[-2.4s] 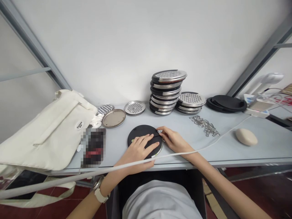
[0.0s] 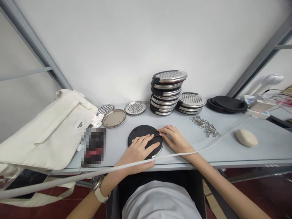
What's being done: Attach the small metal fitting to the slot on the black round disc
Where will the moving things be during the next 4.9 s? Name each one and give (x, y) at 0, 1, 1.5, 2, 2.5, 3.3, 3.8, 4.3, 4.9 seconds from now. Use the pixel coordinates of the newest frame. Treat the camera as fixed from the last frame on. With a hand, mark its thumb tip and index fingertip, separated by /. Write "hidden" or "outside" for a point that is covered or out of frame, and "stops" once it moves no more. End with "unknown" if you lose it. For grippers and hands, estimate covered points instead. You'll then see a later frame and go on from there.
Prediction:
small metal fitting: (159, 132) (159, 132) (159, 132) (159, 131) (165, 126) (160, 131) stops
right hand: (162, 134)/(157, 132) (163, 134)/(155, 131) (162, 134)/(156, 132) (164, 132)/(161, 133) (167, 128)/(166, 130) (163, 131)/(161, 133) (161, 133)/(157, 132) (161, 134)/(158, 133) (161, 136)/(158, 132)

